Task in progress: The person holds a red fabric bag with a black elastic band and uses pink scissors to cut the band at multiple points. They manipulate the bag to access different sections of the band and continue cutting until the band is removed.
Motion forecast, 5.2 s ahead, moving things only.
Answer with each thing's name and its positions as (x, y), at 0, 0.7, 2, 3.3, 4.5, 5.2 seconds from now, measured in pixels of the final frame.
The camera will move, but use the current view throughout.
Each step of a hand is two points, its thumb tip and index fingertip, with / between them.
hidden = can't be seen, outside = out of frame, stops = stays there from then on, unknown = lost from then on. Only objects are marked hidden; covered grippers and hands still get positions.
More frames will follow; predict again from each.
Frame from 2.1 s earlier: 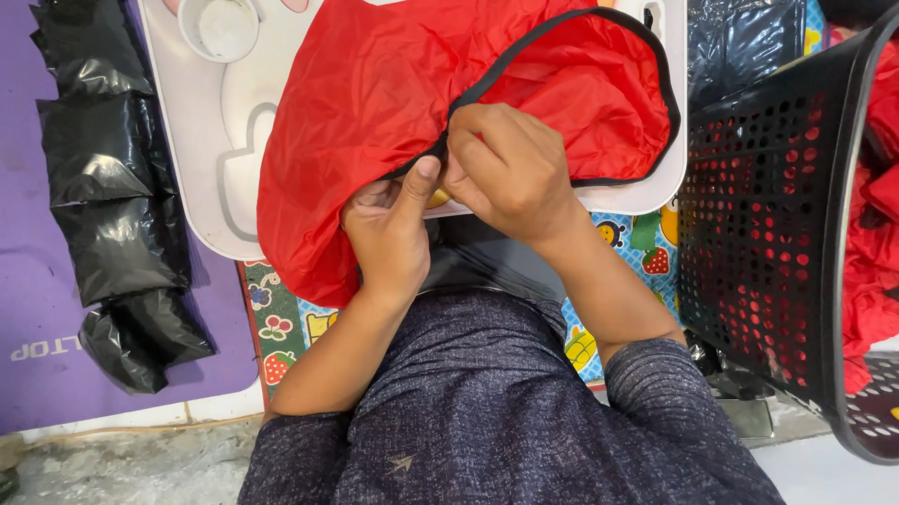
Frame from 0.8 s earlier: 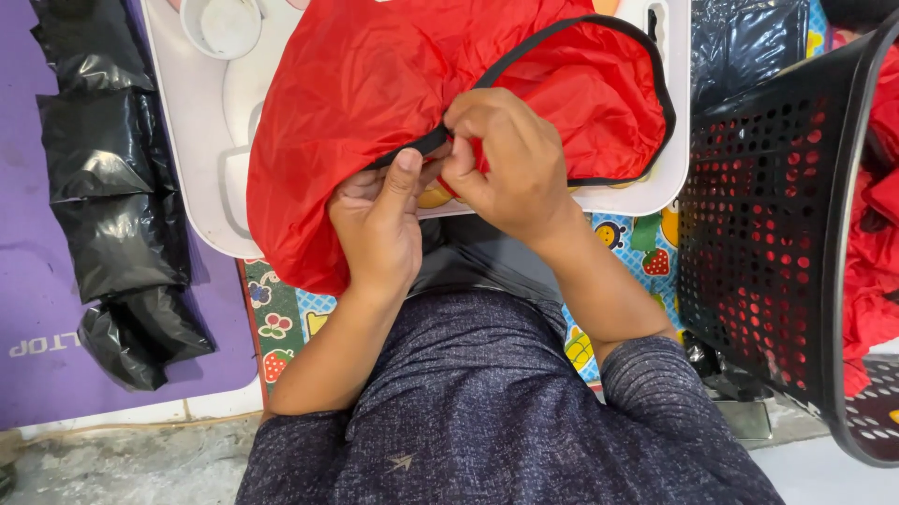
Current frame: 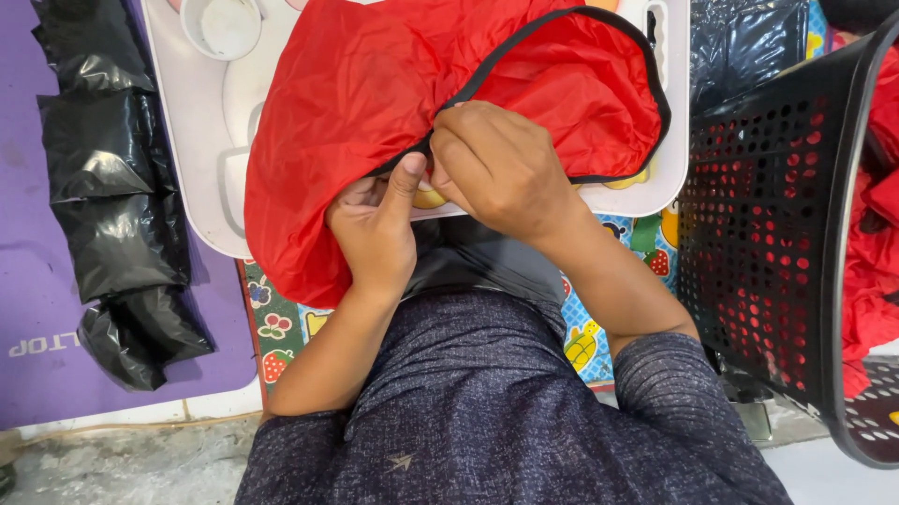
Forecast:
red fabric bag with black elastic band: (433, 95) (437, 96) (445, 98) stops
pink-handled scissors: hidden hidden (587, 240) (666, 261) (527, 206) (520, 206)
left hand: (421, 160)/(417, 173) (406, 158)/(395, 142) (407, 137)/(386, 112) (430, 133)/(429, 94) (425, 147)/(407, 99) (419, 145)/(389, 94)
right hand: (427, 137)/(431, 136) (438, 170)/(436, 156) (564, 247)/(577, 236) (605, 278)/(638, 283) (527, 243)/(550, 242) (524, 245)/(543, 240)

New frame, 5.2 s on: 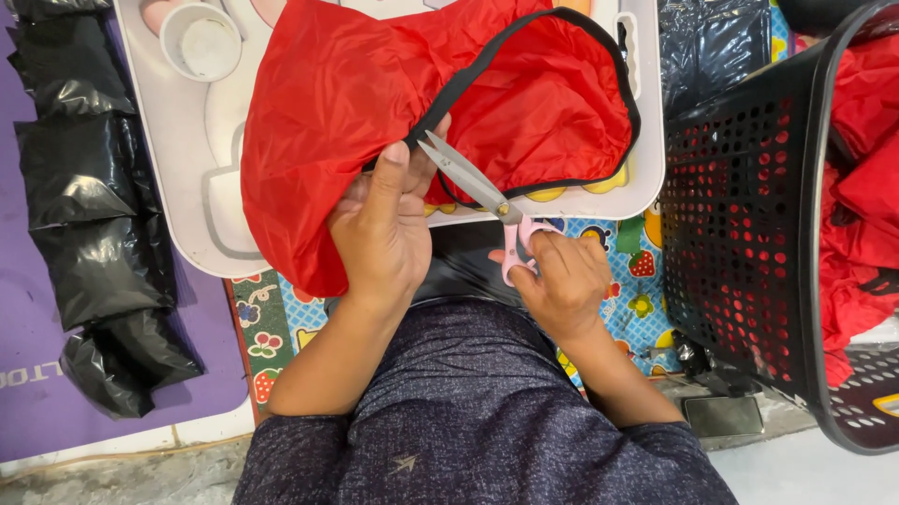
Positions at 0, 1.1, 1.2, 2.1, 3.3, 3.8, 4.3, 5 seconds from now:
left hand: (402, 154)/(371, 107) (390, 153)/(366, 119) (388, 153)/(359, 118) (386, 165)/(357, 134) (394, 155)/(353, 121) stops
right hand: (509, 247)/(527, 242) (505, 252)/(521, 244) (505, 251)/(519, 246) (502, 252)/(518, 244) (496, 250)/(516, 247) (503, 247)/(518, 243) (490, 250)/(516, 245) (483, 263)/(514, 254)

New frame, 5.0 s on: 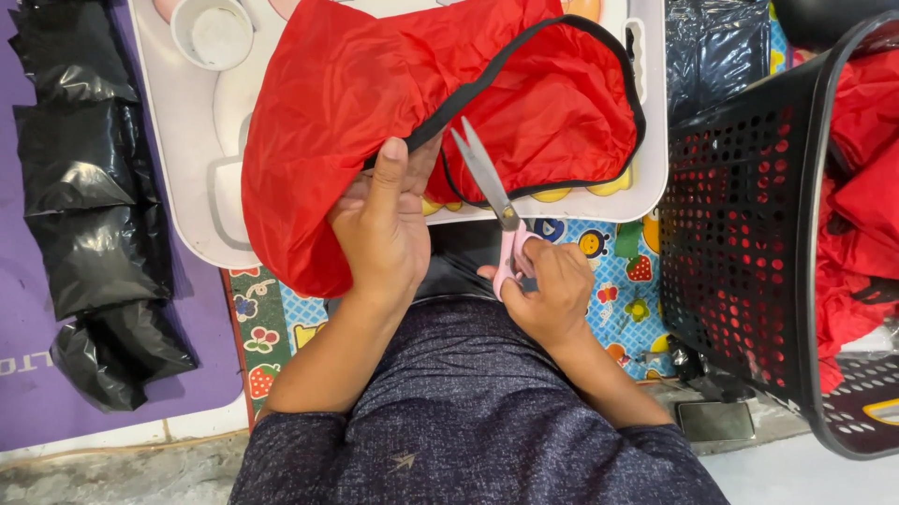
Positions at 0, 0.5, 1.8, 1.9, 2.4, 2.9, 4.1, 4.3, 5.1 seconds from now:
pink-handled scissors: (506, 212) (491, 225) (495, 221) (489, 219) (491, 212) (500, 209) (504, 201) stops
left hand: (401, 150)/(361, 110) (400, 153)/(361, 121) (389, 148)/(366, 116) (390, 151)/(372, 122) (390, 150)/(367, 121) (384, 149)/(363, 122) (383, 147)/(362, 120) stops
right hand: (489, 262)/(520, 253) (490, 270)/(510, 263) (481, 264)/(512, 257) (480, 260)/(510, 253) (498, 250)/(519, 244) (508, 247)/(522, 242) (515, 241)/(530, 233) (512, 241)/(533, 235) (529, 235)/(535, 230)

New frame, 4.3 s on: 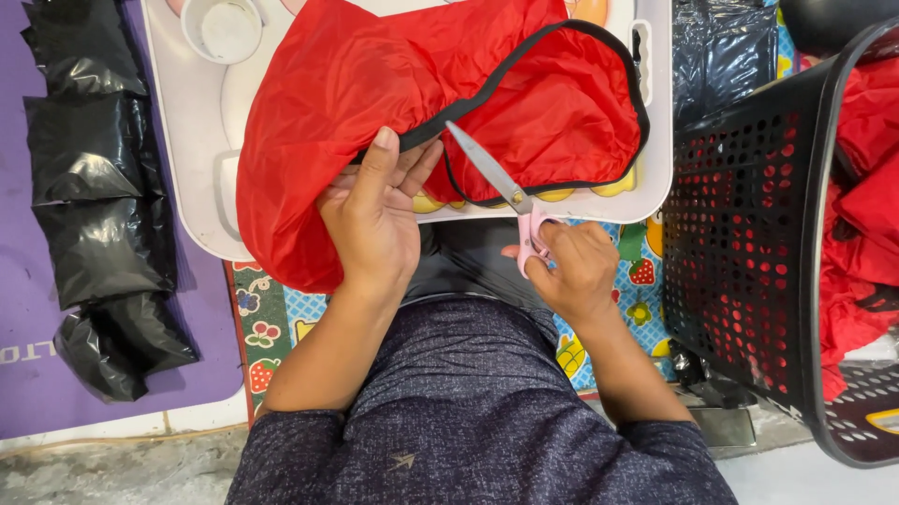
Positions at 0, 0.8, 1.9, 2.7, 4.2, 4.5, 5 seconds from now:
red fabric bag with black elastic band: (427, 107) (428, 105) (387, 43) (436, 102) (407, 98) (447, 130) (455, 154)
pink-handled scissors: (517, 198) (515, 200) (579, 248) hidden hidden hidden hidden
left hand: (387, 142)/(369, 113) (386, 139)/(370, 114) (348, 22)/(359, 1) (409, 94)/(425, 86) (240, 78)/(284, 108) (404, 141)/(391, 94) (459, 128)/(463, 128)
right hand: (516, 240)/(538, 234) (533, 234)/(539, 229) (569, 258)/(581, 262) (661, 226)/(666, 223) (503, 136)/(486, 106) (497, 130)/(480, 105) (482, 134)/(485, 126)

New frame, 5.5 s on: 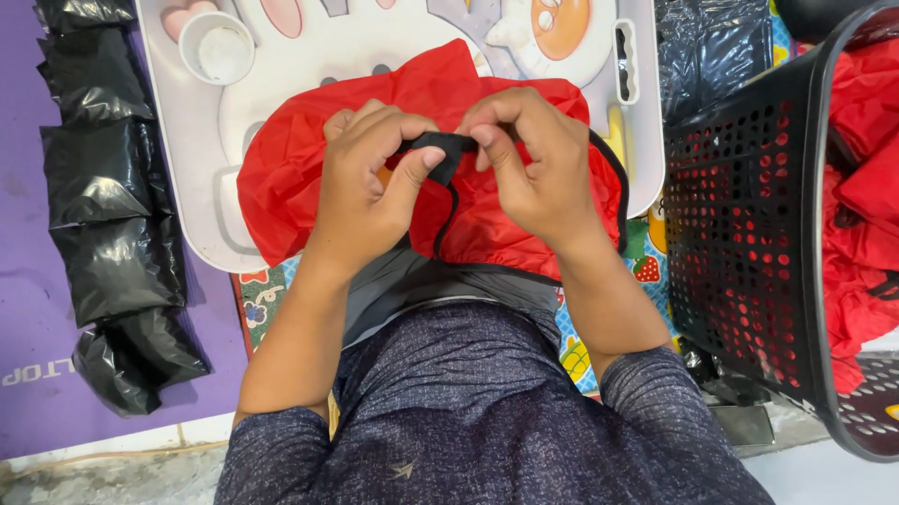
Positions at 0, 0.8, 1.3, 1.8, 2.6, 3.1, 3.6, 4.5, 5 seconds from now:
red fabric bag with black elastic band: (438, 166) (440, 169) (452, 167) (446, 169) (455, 175) (464, 172) (461, 172) stops
pink-handled scissors: hidden hidden hidden hidden (709, 258) (555, 198) (536, 206) (554, 197) (529, 206)
left hand: (444, 158)/(438, 147) (442, 146)/(446, 129) (409, 112)/(398, 113) (395, 97)/(393, 88) (421, 114)/(417, 106) (456, 152)/(465, 148) (454, 161)/(463, 157) stops
right hand: (477, 129)/(475, 128) (468, 133)/(467, 133) (731, 205)/(729, 199) (577, 268)/(587, 259) (651, 270)/(664, 276) (542, 264)/(576, 224) (555, 257)/(564, 228) (536, 270)/(565, 233) (527, 271)/(552, 235)

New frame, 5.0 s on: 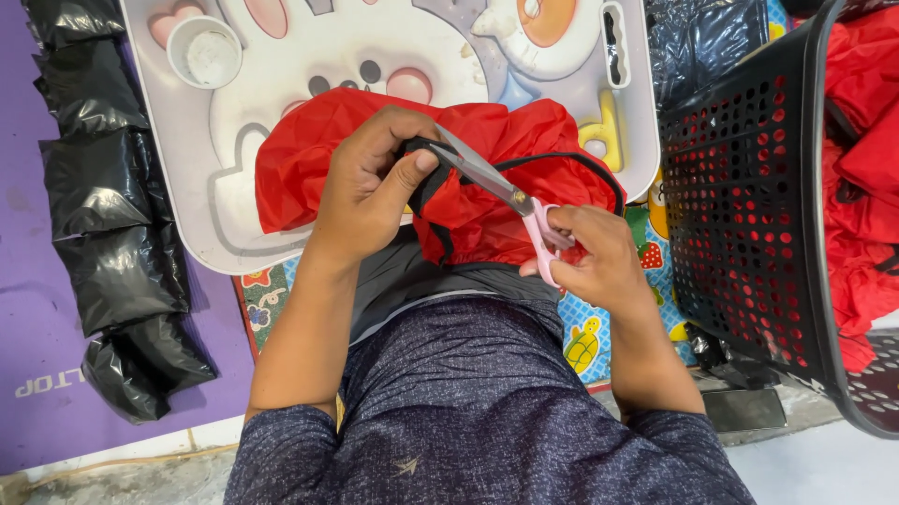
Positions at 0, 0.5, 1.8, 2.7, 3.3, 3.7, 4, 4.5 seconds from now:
red fabric bag with black elastic band: (438, 171) (438, 171) (421, 178) (415, 179) (402, 184) (398, 184) (404, 182) (420, 176)
pink-handled scissors: (518, 198) (516, 196) (534, 189) (525, 191) (520, 195) (524, 188) (536, 188) (508, 220)
left hand: (432, 156)/(442, 151) (433, 157)/(443, 152) (432, 165)/(439, 156) (423, 166)/(435, 161) (419, 170)/(430, 171) (416, 170)/(430, 172) (417, 161)/(428, 149) (433, 161)/(436, 147)
right hand: (520, 263)/(543, 226) (520, 260)/(538, 234) (570, 236)/(565, 215) (556, 235)/(554, 215) (555, 235)/(548, 213) (558, 228)/(555, 212) (526, 260)/(545, 227) (502, 289)/(524, 258)

